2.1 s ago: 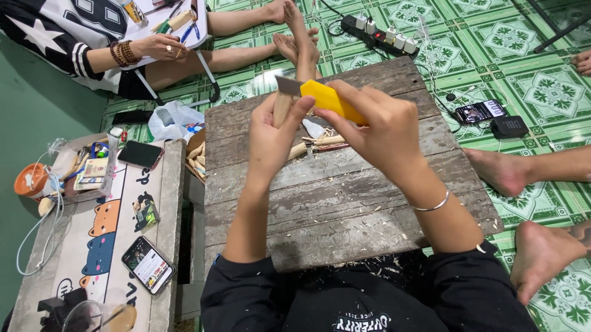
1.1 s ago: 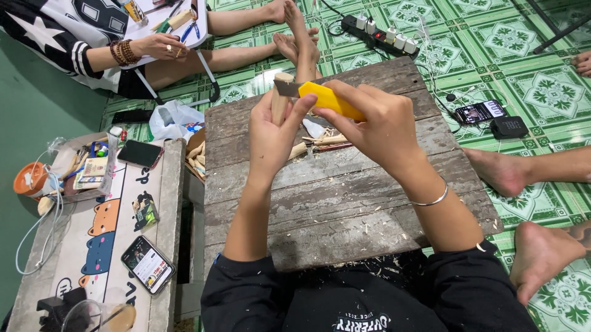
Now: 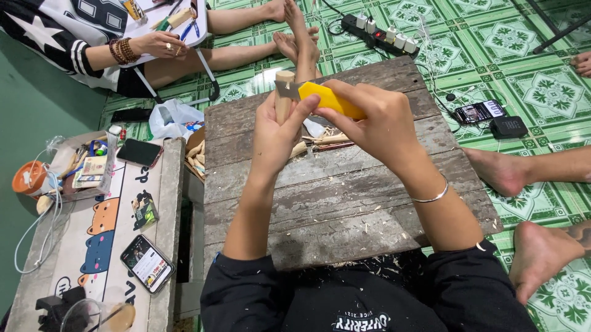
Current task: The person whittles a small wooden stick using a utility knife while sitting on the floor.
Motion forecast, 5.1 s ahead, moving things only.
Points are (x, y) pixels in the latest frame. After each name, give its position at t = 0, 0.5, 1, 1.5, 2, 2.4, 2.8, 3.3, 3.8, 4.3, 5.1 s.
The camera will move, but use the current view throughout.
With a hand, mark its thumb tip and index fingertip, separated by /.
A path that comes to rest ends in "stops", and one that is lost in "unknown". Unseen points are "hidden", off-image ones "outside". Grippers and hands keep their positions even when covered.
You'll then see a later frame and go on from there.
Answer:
yellow utility knife: (327, 99) (323, 96) (345, 88) (337, 107) (337, 101) (330, 94) (339, 103) (346, 104) (348, 109) (334, 98) (335, 99)
short whittled wooden stick: (284, 97) (281, 99) (290, 94) (296, 95) (294, 99) (289, 106) (295, 94) (303, 99) (303, 99) (286, 99) (286, 99)
left hand: (313, 97)/(300, 108) (306, 89)/(300, 110) (279, 93)/(299, 84) (340, 110)/(321, 108) (337, 106)/(317, 109) (328, 93)/(306, 120) (333, 102)/(317, 100) (334, 110)/(324, 107) (348, 112)/(329, 113) (331, 96)/(303, 121) (329, 97)/(307, 117)
right hand: (325, 109)/(324, 86) (313, 108)/(321, 81) (336, 96)/(346, 72) (335, 117)/(335, 98) (336, 111)/(335, 89) (328, 106)/(330, 80) (337, 113)/(338, 91) (343, 114)/(342, 92) (345, 118)/(344, 97) (331, 110)/(330, 85) (331, 109)/(330, 85)

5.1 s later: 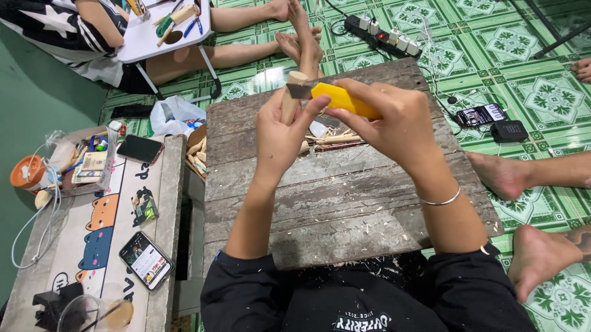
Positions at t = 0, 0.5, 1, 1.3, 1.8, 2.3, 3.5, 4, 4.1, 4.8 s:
yellow utility knife: (340, 98) (340, 102) (334, 94) (341, 101) (333, 100) (326, 135) (321, 145) (321, 143) (321, 145) (324, 141)
short whittled wooden stick: (292, 97) (295, 97) (292, 102) (295, 97) (288, 97) (301, 130) (296, 141) (293, 143) (295, 142) (300, 143)
left hand: (335, 96)/(311, 116) (324, 104)/(313, 87) (326, 89)/(314, 111) (336, 105)/(316, 102) (328, 96)/(311, 104) (322, 133)/(311, 143) (315, 138)/(305, 150) (311, 135)/(303, 147) (311, 135)/(303, 147) (312, 137)/(305, 153)
right hand: (336, 108)/(336, 84) (336, 111)/(337, 89) (329, 107)/(330, 78) (336, 109)/(335, 85) (331, 111)/(330, 87) (327, 142)/(329, 125) (321, 154)/(321, 137) (321, 153)/(320, 136) (321, 153)/(319, 138) (323, 149)/(324, 136)

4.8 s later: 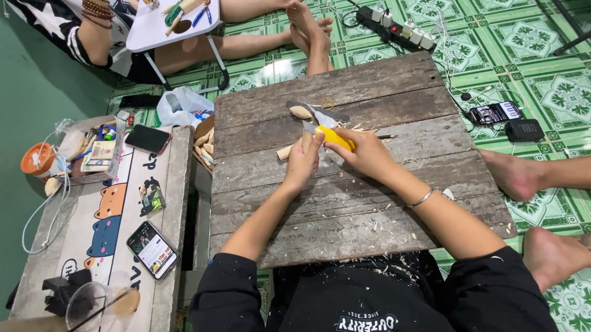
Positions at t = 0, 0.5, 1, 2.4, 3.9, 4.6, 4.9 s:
yellow utility knife: (332, 137) (336, 141) (337, 143) (331, 142) (333, 142) (342, 124) (338, 133)
left hand: (321, 134)/(313, 149) (327, 142)/(325, 148) (334, 143)/(322, 151) (320, 132)/(312, 144) (328, 143)/(321, 145) (304, 135)/(311, 134) (308, 134)/(318, 125)
right hand: (332, 146)/(333, 132) (337, 150)/(337, 134) (339, 153)/(338, 138) (327, 151)/(329, 136) (334, 153)/(332, 137) (338, 132)/(341, 118) (340, 142)/(338, 126)

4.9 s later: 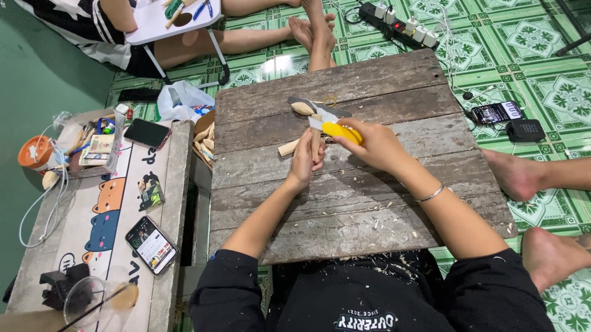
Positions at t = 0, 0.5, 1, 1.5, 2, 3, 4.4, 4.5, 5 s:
yellow utility knife: (339, 132) (338, 139) (337, 135) (339, 141) (343, 130) (404, 90) (510, 226) (510, 225) (501, 213)
short whittled wooden stick: (316, 136) (316, 129) (314, 128) (315, 129) (306, 130) (305, 134) (198, 261) (201, 265) (214, 259)
left hand: (308, 132)/(318, 124) (334, 143)/(328, 127) (330, 134)/(322, 131) (338, 143)/(328, 122) (323, 135)/(315, 140) (318, 140)/(309, 157) (220, 251)/(219, 255) (225, 255)/(220, 257) (240, 249)/(233, 251)
right hand: (341, 141)/(340, 125) (341, 147)/(337, 132) (340, 144)/(337, 129) (341, 149)/(338, 134) (353, 130)/(353, 114) (374, 112)/(379, 97) (496, 222)/(513, 215) (496, 217)/(511, 213) (492, 208)/(506, 203)

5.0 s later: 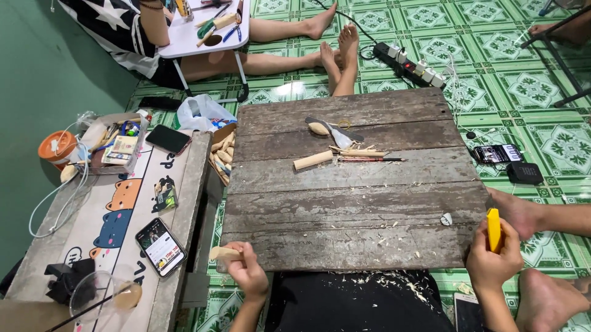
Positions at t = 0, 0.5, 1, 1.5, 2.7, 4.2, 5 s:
yellow utility knife: (494, 229) (486, 219) (479, 203) (467, 187) (420, 117) (353, 98) (356, 96)
short whittled wooden stick: (225, 254) (247, 245) (261, 229) (256, 217) (311, 118) (331, 98) (333, 98)
low weathered wooden plank table: (354, 177) (348, 173) (347, 161) (342, 154) (345, 143) stops
left hand: (249, 246)/(243, 247) (259, 235)/(262, 245) (260, 225)/(260, 233) (259, 215)/(259, 220) (314, 133)/(312, 117) (345, 105)/(337, 93) (349, 99)/(339, 94)
right hand: (485, 224)/(498, 220) (480, 219)/(493, 210) (470, 207)/(480, 197) (465, 196)/(472, 186) (421, 129)/(431, 118) (355, 102)/(355, 94) (355, 101)/(359, 93)

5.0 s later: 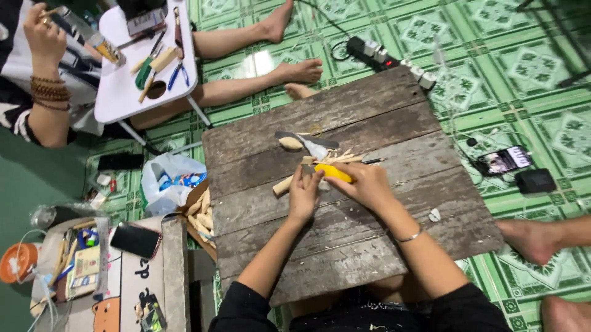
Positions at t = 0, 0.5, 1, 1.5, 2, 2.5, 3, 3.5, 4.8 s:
yellow utility knife: (331, 172) (330, 182) (333, 190) (333, 190) (332, 194) stops
left hand: (324, 170)/(312, 158) (316, 183)/(310, 163) (315, 185)/(313, 169) (316, 188)/(314, 172) stops
right hand: (332, 180)/(334, 167) (338, 182)/(331, 157) (475, 97)/(456, 84) (428, 106)/(405, 84) (397, 114)/(371, 96) (403, 124)/(382, 97) (392, 127)/(382, 108) (386, 129)/(390, 127) (386, 136)/(393, 136)

